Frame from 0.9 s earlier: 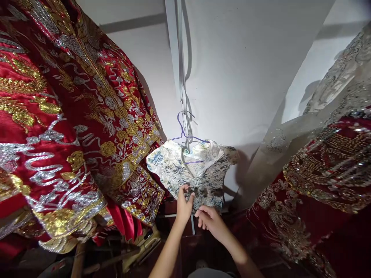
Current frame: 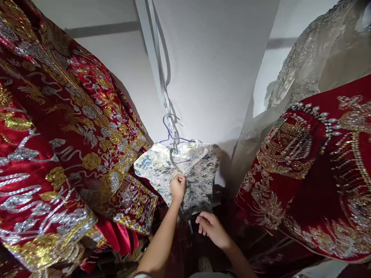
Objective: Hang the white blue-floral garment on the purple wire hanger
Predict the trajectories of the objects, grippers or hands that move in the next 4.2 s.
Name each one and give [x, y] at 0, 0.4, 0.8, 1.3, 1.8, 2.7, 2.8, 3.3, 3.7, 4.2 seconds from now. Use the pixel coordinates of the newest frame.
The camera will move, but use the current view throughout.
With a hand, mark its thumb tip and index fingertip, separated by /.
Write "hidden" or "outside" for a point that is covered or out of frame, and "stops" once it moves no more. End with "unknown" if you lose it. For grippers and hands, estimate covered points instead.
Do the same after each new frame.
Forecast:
white blue-floral garment: [181, 176] [183, 174] [184, 175] [178, 179] [178, 178] [176, 170] [173, 169] [163, 182] [165, 181] [173, 166]
left hand: [183, 177]/[183, 179] [183, 174]/[183, 177] [187, 193]/[186, 199] [187, 191]/[187, 200] [172, 146]/[173, 152] [161, 144]/[158, 142] [160, 142]/[154, 139] [163, 155]/[163, 154] [162, 153]/[161, 152] [116, 172]/[110, 176]
right hand: [196, 218]/[196, 225] [201, 220]/[202, 227] [199, 210]/[199, 212] [187, 198]/[189, 202] [187, 200]/[193, 205] [179, 166]/[180, 173] [178, 166]/[178, 173] [166, 155]/[167, 164] [167, 157]/[167, 165] [176, 179]/[178, 189]

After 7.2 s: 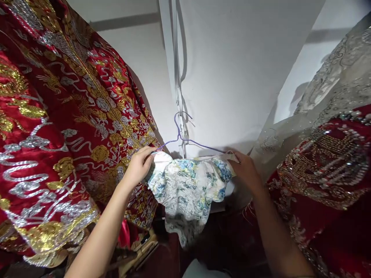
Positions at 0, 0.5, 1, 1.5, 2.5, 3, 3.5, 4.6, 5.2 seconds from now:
white blue-floral garment: [188, 189] [189, 194] [189, 193] [187, 179] [166, 235] [184, 207] [182, 198] [177, 185] [188, 178]
purple wire hanger: [182, 144] [178, 144] [177, 144] [169, 139] [159, 179] [190, 155] [182, 142] [185, 143] [185, 143]
left hand: [154, 154]/[159, 150] [145, 155]/[148, 153] [141, 161]/[144, 160] [135, 169]/[136, 171] unknown

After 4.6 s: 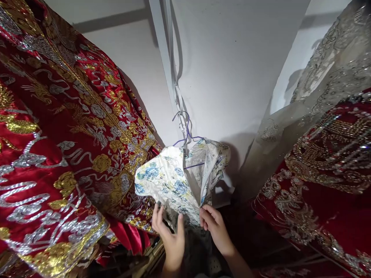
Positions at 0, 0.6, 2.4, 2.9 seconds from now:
white blue-floral garment: [184, 185] [195, 176] [213, 221] [212, 214]
left hand: [180, 214]/[165, 206] [202, 212]/[205, 214] [211, 192]/[214, 192] [186, 229]/[188, 231]
right hand: [200, 208]/[202, 221] [205, 171]/[204, 178] [207, 201]/[203, 199] [211, 160]/[206, 154]

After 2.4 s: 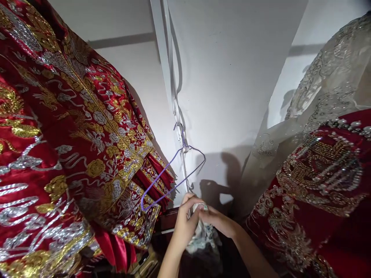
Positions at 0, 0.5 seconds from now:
white blue-floral garment: [203, 238] [202, 230]
left hand: [202, 205]/[206, 205] [175, 245]/[176, 247]
right hand: [198, 215]/[195, 212] [205, 172]/[200, 166]

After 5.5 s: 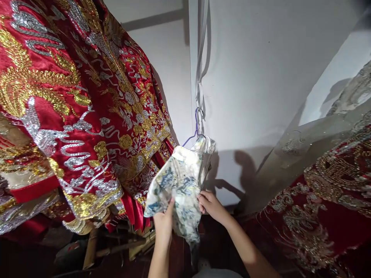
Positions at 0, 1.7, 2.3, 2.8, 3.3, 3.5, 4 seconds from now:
white blue-floral garment: [183, 189] [185, 181] [207, 176] [206, 206] [190, 199] [190, 194] [201, 185]
purple wire hanger: [197, 136] [197, 136] [197, 136] [197, 136] [197, 136] [197, 136] [204, 141]
left hand: [171, 199]/[168, 197] [187, 154]/[189, 146] [167, 171]/[168, 177] [207, 176]/[209, 174] [173, 182]/[167, 191] [162, 173]/[153, 181] [168, 152]/[172, 152]
right hand: [196, 195]/[199, 204] [194, 147]/[194, 154] [205, 189]/[210, 194] [203, 197]/[199, 189] [207, 160]/[207, 160] [211, 161]/[212, 164] [217, 163]/[216, 163]

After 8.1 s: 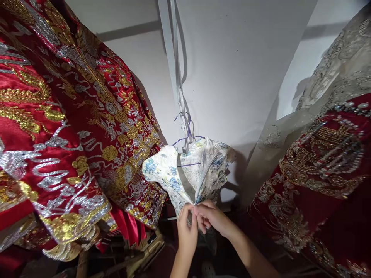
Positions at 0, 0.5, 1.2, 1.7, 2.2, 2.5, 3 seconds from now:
white blue-floral garment: [190, 179] [195, 178] [185, 188] [187, 177] [208, 219] [203, 236] [188, 209]
left hand: [194, 214]/[194, 211] [195, 210]/[197, 216] [186, 157]/[187, 156] [147, 174]/[147, 174] [196, 189]/[198, 193] [196, 210]/[200, 206] [159, 207]/[154, 216]
right hand: [192, 205]/[197, 222] [196, 179]/[197, 191] [188, 161]/[193, 172] [194, 188]/[198, 201] unknown

